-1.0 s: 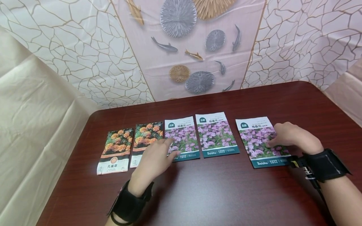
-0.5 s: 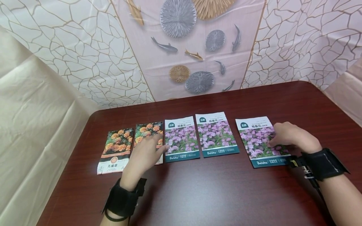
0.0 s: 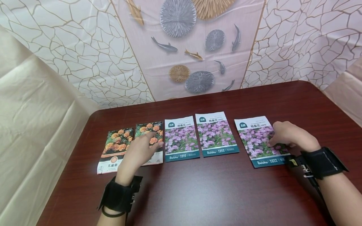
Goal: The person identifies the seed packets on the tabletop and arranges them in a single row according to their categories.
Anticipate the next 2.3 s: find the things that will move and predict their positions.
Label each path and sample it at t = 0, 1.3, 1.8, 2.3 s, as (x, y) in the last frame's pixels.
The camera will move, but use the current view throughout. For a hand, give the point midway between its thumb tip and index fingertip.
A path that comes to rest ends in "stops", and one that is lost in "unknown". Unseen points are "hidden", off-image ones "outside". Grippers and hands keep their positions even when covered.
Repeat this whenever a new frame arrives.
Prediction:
purple flower seed packet: (261, 141) (262, 140) (261, 135) (258, 125)
left hand: (163, 137) (162, 139) (160, 142) (171, 148)
right hand: (272, 143) (279, 139) (279, 133) (276, 127)

